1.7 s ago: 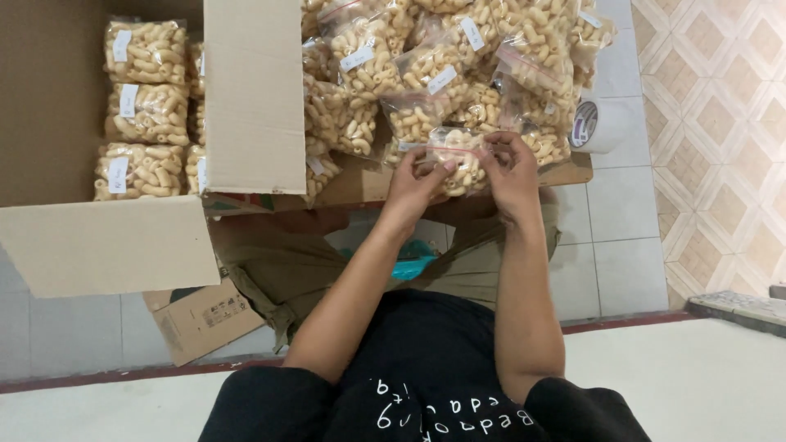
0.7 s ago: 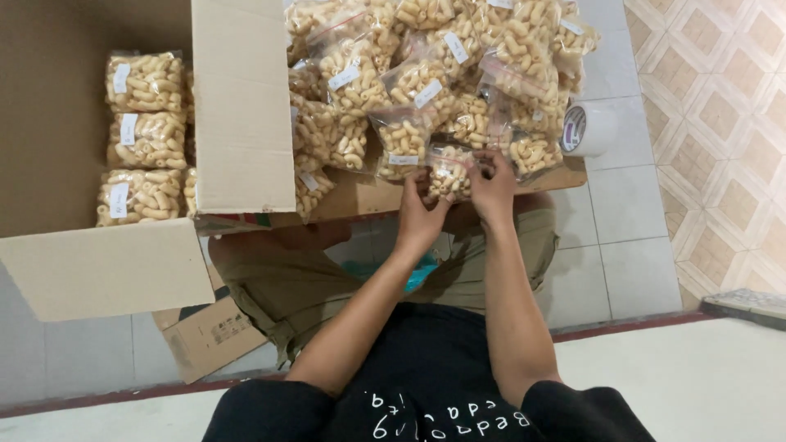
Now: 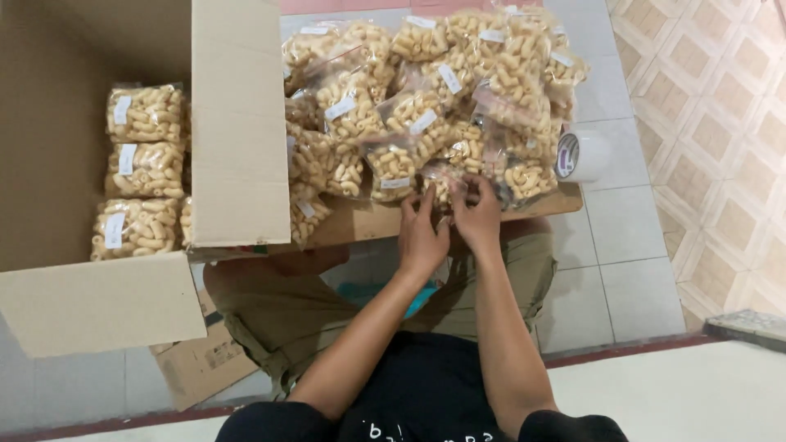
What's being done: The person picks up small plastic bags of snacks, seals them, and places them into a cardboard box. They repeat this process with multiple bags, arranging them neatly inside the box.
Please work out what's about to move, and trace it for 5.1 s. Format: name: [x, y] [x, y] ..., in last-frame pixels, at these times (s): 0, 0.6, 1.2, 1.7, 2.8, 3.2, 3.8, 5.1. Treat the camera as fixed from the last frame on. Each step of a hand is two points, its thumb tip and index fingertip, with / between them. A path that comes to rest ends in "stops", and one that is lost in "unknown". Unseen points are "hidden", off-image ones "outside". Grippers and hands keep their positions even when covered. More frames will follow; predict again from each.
labeled zip bag of puffed snacks: [392, 167] [392, 167] [392, 167] [392, 167] [392, 167] [392, 167] [385, 168] [348, 217]
left hand: [447, 224]/[433, 188] [436, 214]/[426, 183] [428, 216]/[417, 185] [430, 222]/[412, 189] [409, 212]/[394, 194] [407, 208]/[390, 192] [393, 196]/[359, 174] [345, 202]/[342, 200]
right hand: [452, 186]/[464, 179] [448, 187]/[462, 176] [448, 189]/[464, 177] [448, 191]/[465, 174] [424, 211]/[449, 169] [417, 210]/[440, 168] [397, 191]/[421, 156] [373, 193]/[374, 189]

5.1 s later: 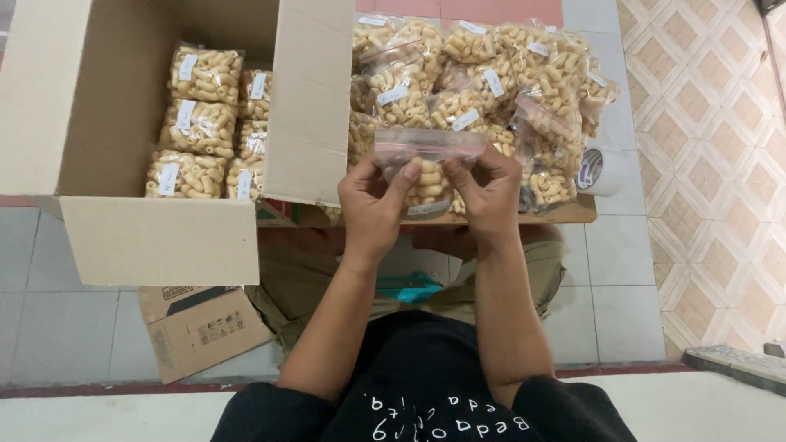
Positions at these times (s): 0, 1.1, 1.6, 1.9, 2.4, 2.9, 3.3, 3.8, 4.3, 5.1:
labeled zip bag of puffed snacks: [427, 176] [433, 199] [444, 200] [441, 190] [445, 187] [451, 183] [443, 180] [457, 200] [453, 178] [454, 169]
left hand: [422, 163]/[417, 163] [449, 175]/[431, 162] [442, 175]/[435, 159] [444, 179]/[427, 158] [434, 180]/[436, 200] [460, 215]/[447, 166] [452, 206]/[427, 161] [463, 222]/[438, 144] [456, 203]/[424, 136] [463, 203]/[437, 144]
right hand: [443, 161]/[442, 159] [442, 179]/[448, 167] [467, 165]/[466, 162] [457, 175]/[460, 175] [454, 180]/[455, 175] [468, 177]/[473, 182] [501, 170]/[528, 162] [450, 215]/[459, 156] [452, 206]/[494, 137] [466, 179]/[469, 165]

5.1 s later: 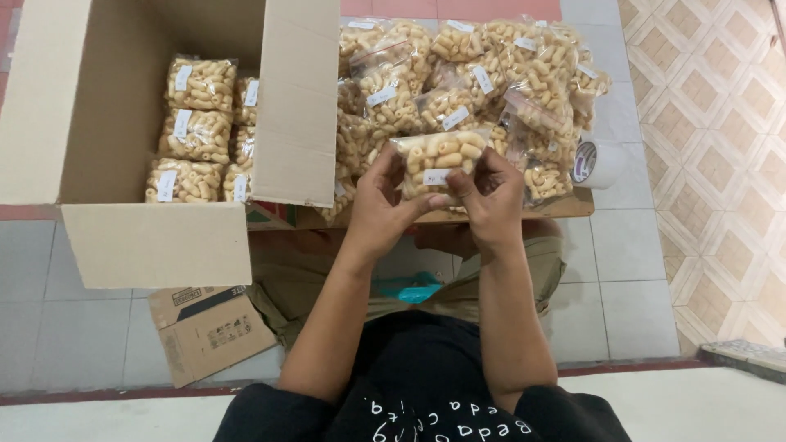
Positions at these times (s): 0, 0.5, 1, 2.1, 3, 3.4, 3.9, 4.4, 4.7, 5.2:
labeled zip bag of puffed snacks: [438, 166] [433, 160] [432, 160] [427, 158] [421, 152] [427, 152] [424, 142] [411, 127] [409, 122] [419, 119]
left hand: [448, 198]/[422, 142] [422, 183]/[402, 141] [422, 176]/[407, 144] [427, 170]/[402, 164] [421, 169]/[403, 139] [406, 171]/[395, 138] [416, 166]/[396, 148] [406, 150]/[388, 120] [404, 139]/[387, 113] [400, 141]/[394, 113]
right hand: [450, 175]/[454, 161] [432, 173]/[447, 169] [437, 170]/[447, 136] [437, 160]/[444, 155] [426, 189]/[443, 150] [435, 185]/[449, 147] [434, 163]/[452, 136] [418, 136]/[421, 122] [410, 138]/[420, 115] [428, 125]/[432, 107]

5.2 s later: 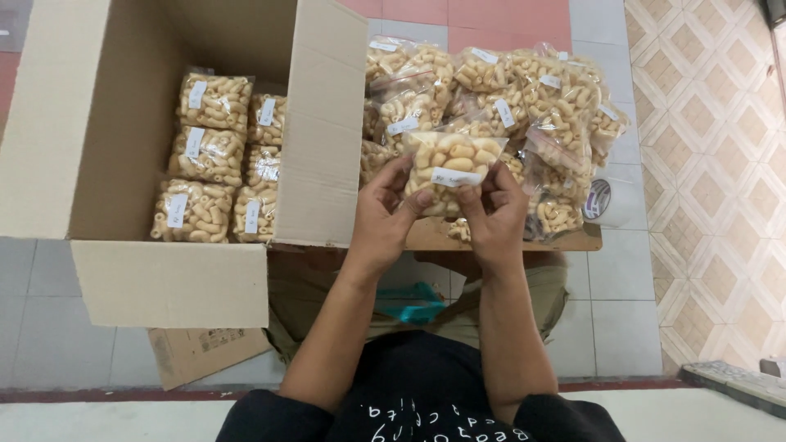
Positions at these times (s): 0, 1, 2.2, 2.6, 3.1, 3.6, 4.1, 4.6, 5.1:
labeled zip bag of puffed snacks: [451, 169] [437, 165] [205, 109] [234, 137] [268, 211] [258, 212] [258, 213] [267, 215] [261, 219]
left hand: [430, 190]/[423, 157] [419, 187]/[405, 163] [158, 159]/[138, 126] [173, 199]/[180, 164] [193, 220]/[206, 221] [188, 218]/[200, 230] [186, 219]/[196, 225] [187, 217]/[204, 230] [197, 215]/[212, 229]
right hand: [463, 182]/[465, 158] [449, 177]/[449, 152] [213, 102]/[220, 80] [223, 138]/[240, 112] [254, 210]/[269, 195] [255, 220]/[239, 176] [261, 218]/[246, 185] [263, 207]/[260, 203] [258, 212]/[269, 204]

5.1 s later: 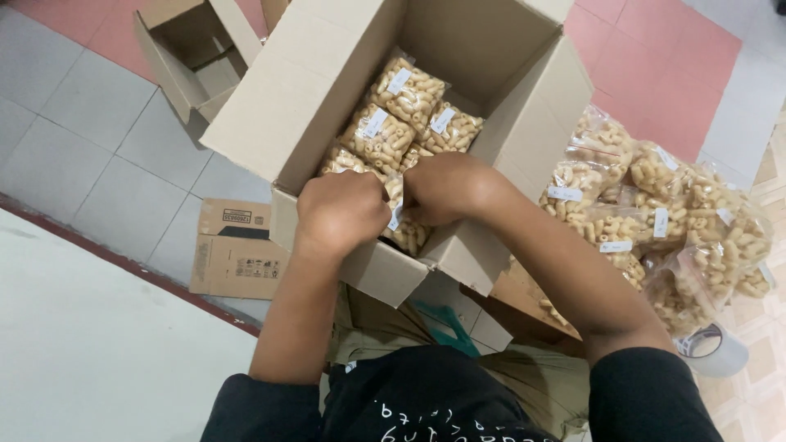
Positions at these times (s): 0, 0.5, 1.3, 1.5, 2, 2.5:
left hand: [374, 205]/[370, 217] [375, 203]/[380, 201] [611, 286]/[627, 249] [622, 295]/[630, 249] [579, 252]/[571, 207] [562, 258]/[563, 209]
right hand: [412, 218]/[419, 212] [406, 207]/[407, 209] [629, 253]/[626, 250] [648, 262]/[642, 257] [599, 235]/[612, 214] [572, 227]/[609, 213]

